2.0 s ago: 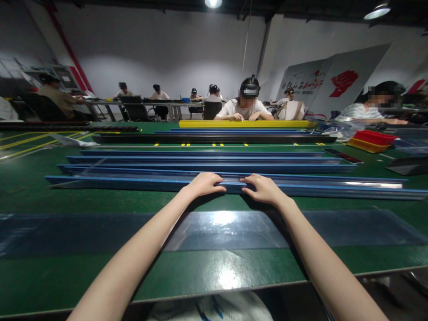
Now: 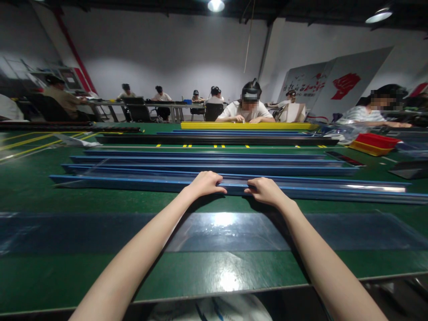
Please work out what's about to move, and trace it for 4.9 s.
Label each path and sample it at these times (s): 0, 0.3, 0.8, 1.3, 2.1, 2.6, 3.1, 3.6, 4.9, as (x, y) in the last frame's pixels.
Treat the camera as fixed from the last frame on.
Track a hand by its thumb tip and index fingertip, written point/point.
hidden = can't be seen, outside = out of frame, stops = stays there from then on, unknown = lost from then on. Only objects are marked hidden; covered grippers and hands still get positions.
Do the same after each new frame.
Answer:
long blue plastic channel: (239, 186) (239, 186) (239, 187) (239, 187) (239, 187) (240, 186) (242, 187) (254, 187) (256, 186)
right hand: (247, 190)/(251, 193) (246, 190)/(251, 192) (245, 190)/(248, 190) (245, 190)/(248, 190) (245, 190)/(248, 190) (237, 190)/(241, 189) (238, 188)/(241, 190) (251, 188)/(254, 191) (251, 189)/(255, 190)

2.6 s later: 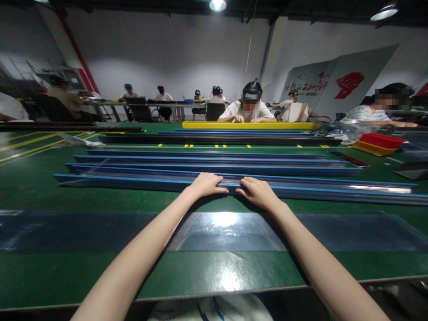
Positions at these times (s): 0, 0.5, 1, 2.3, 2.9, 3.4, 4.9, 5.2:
long blue plastic channel: (241, 186) (243, 187) (256, 187) (258, 187) (258, 187) (263, 187) stops
right hand: (238, 190)/(242, 189) (239, 188)/(243, 190) (252, 188)/(256, 191) (252, 189)/(256, 190) (244, 188)/(248, 189) (250, 188)/(254, 189) (245, 192)/(242, 186) (245, 192)/(241, 185)

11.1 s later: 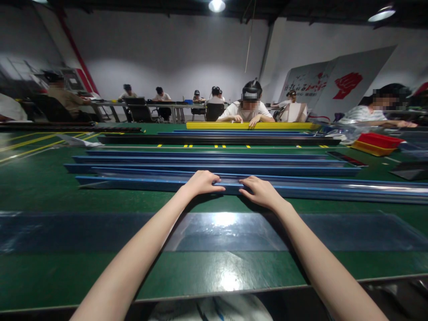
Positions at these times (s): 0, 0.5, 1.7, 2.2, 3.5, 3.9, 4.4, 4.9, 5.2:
long blue plastic channel: (265, 187) (265, 187) (265, 187) (273, 187) (280, 189) (287, 189) stops
right hand: (241, 190)/(239, 186) (241, 190)/(239, 185) (239, 187)/(241, 189) (250, 188)/(252, 191) (244, 189)/(246, 191) (251, 189)/(253, 191) (243, 189)/(246, 188) (240, 190)/(243, 190) (240, 190)/(243, 190)

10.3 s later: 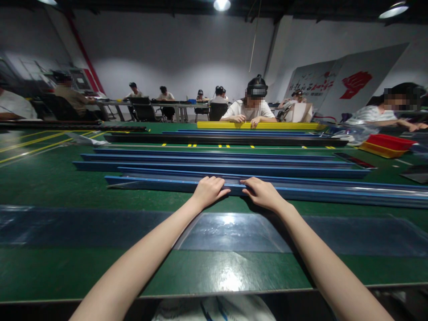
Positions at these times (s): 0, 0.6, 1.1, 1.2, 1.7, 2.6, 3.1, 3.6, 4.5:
long blue plastic channel: (294, 190) (293, 190) (294, 190) (294, 190) (293, 191) (285, 190) (285, 190) (287, 193) (291, 194)
left hand: (229, 191)/(220, 187) (230, 191)/(220, 187) (230, 191)/(220, 188) (229, 191)/(220, 188) (229, 190)/(221, 187) (207, 189)/(203, 185) (207, 189)/(202, 185) (207, 193)/(204, 189) (208, 195)/(205, 189)
right hand: (244, 190)/(240, 184) (244, 191)/(240, 184) (244, 190)/(240, 184) (244, 190)/(240, 184) (244, 191)/(245, 190) (227, 189)/(229, 189) (221, 188)/(223, 190) (227, 192)/(229, 194) (221, 193)/(221, 189)

